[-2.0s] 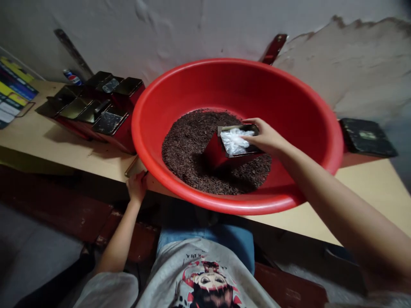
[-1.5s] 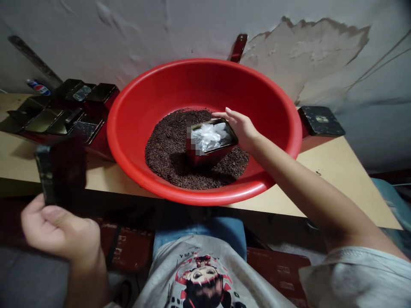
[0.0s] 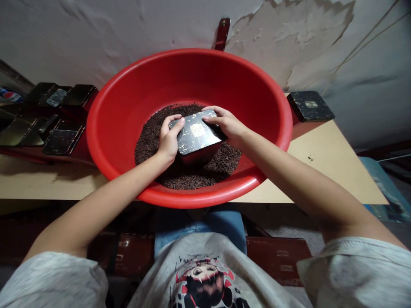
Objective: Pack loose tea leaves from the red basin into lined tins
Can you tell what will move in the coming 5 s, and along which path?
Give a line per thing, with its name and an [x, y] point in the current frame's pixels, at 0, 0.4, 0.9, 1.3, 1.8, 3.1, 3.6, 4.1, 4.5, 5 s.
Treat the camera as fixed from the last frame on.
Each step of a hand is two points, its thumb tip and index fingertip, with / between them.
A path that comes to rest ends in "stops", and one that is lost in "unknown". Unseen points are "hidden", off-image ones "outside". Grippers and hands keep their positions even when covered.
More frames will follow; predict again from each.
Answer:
red tea tin: [200, 154] [199, 153] [202, 151] [203, 152] [201, 152] [204, 146] [198, 145] [193, 145] [233, 106] outside
black tin lid with gold emblem: [199, 132] [199, 130] [201, 130] [202, 130] [199, 131] [206, 129] [198, 125] [191, 125] [258, 60] outside
left hand: [181, 118]/[181, 118] [177, 115]/[174, 116] [184, 120]/[182, 118] [202, 134]/[183, 119] [198, 129]/[185, 115] [189, 118]/[190, 121] [177, 116]/[182, 120] [169, 109]/[180, 114] [182, 123]/[185, 126] [195, 127]/[196, 131]
right hand: [201, 119]/[202, 112] [198, 115]/[203, 114] [203, 116]/[204, 111] [204, 115]/[206, 114] [207, 156]/[190, 114] [209, 106]/[203, 122] [206, 123]/[202, 108] [202, 147]/[201, 107] [256, 87]/[252, 63] outside

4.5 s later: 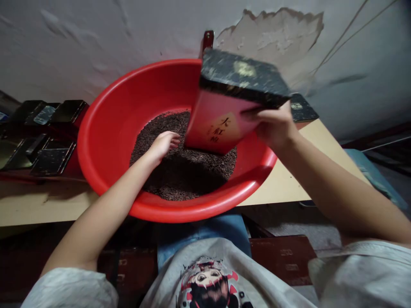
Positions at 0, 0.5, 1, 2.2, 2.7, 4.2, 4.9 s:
red tea tin: [225, 120] [397, 113] [307, 160] [291, 150] stops
black tin lid with gold emblem: [244, 75] outside [356, 143] [329, 137] [321, 140] stops
red tea tin: [64, 168] [64, 168] [64, 168] [64, 168] [72, 168] [187, 196] [210, 160]
black tin lid: [51, 161] [51, 161] [51, 161] [51, 161] [51, 161] [184, 254] hidden
left hand: [176, 134]/[180, 137] [189, 138]/[191, 141] [231, 225]/[238, 232] [205, 217]/[212, 221] [88, 181]/[62, 175] [177, 267]/[182, 284] unknown
right hand: [245, 102]/[239, 77] outside [304, 154]/[370, 159] [279, 158]/[315, 162] [211, 229]/[210, 230] [223, 252]/[208, 153] [218, 191]/[241, 131]

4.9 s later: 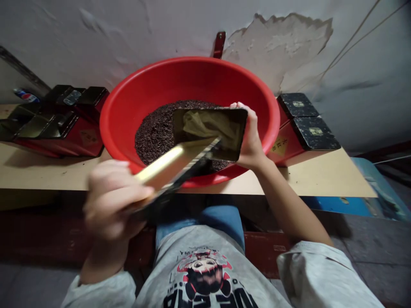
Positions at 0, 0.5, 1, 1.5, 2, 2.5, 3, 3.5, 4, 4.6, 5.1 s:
red tea tin: [211, 133] [185, 135] [181, 112] [182, 114] [180, 117] [185, 114] [188, 113] [191, 113] [191, 108] [190, 113] [191, 114]
clear plastic liner bag: [209, 126] [188, 131] [183, 110] [183, 119] [182, 128] [181, 137] [197, 147] [200, 146] [197, 143] [193, 138] [184, 133]
right hand: [215, 160]/[237, 105] [200, 151]/[199, 106] [192, 135]/[196, 86] [192, 135]/[192, 93] [191, 134]/[189, 96] [199, 138]/[196, 95] unknown

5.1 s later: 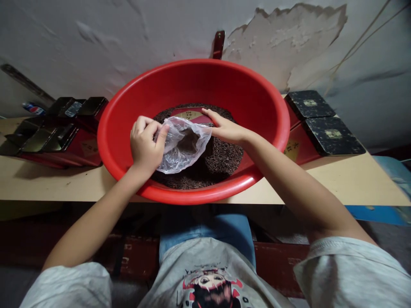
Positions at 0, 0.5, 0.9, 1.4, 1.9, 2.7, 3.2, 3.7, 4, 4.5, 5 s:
red tea tin: [189, 122] [191, 128] [192, 135] [192, 135] [194, 126] [195, 118] [191, 105] [191, 111] stops
clear plastic liner bag: [183, 144] [182, 137] [191, 130] [192, 127] [196, 114] [196, 113] [190, 98] [191, 107] [193, 109] [195, 106] [193, 109]
left hand: [170, 125]/[162, 138] [176, 108]/[170, 121] [174, 101]/[170, 117] [165, 106]/[166, 114] [179, 139]/[178, 128] [173, 129]/[169, 133] [175, 122]/[170, 130] [175, 113]/[168, 108] [179, 115]/[176, 94] [178, 104]/[172, 95] [168, 88]/[175, 98]
right hand: [196, 131]/[199, 109] [190, 127]/[196, 109] [213, 116]/[219, 122] [221, 121]/[218, 123] [225, 119]/[227, 103] [218, 127]/[218, 132] [209, 118]/[217, 118] [207, 100]/[214, 105] [213, 90]/[220, 104] [212, 75]/[207, 98] [210, 79]/[205, 100]

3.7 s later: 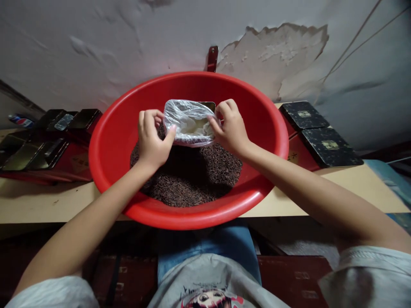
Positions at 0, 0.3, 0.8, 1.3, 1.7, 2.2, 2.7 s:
left hand: [173, 128]/[165, 124] [177, 130]/[173, 110] [175, 119]/[169, 110] [165, 103]/[173, 113] [160, 112]/[164, 116] unknown
right hand: [205, 115]/[213, 119] [211, 106]/[219, 119] [210, 91]/[205, 112] [208, 95]/[203, 114] [209, 92]/[215, 114] [216, 99]/[206, 120] [212, 99]/[207, 121]

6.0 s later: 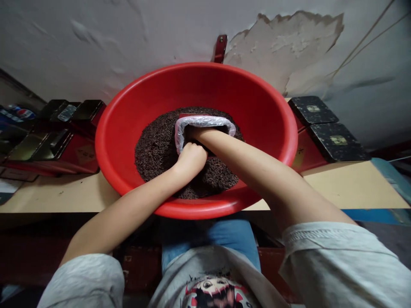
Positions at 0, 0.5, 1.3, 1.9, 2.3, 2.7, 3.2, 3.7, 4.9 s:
red tea tin: [203, 132] [199, 133] [173, 111] [171, 111] [180, 114] stops
clear plastic liner bag: [203, 127] [202, 134] [185, 123] [185, 127] [195, 133] [196, 124] [196, 132] [196, 132] [189, 124]
left hand: [204, 156]/[199, 158] [175, 133]/[176, 124] [170, 121]/[177, 110] [169, 123]/[176, 114] [181, 131]/[187, 124] [180, 128]/[186, 119] [181, 131]/[189, 124] [183, 129]/[186, 124] [171, 120]/[179, 109]

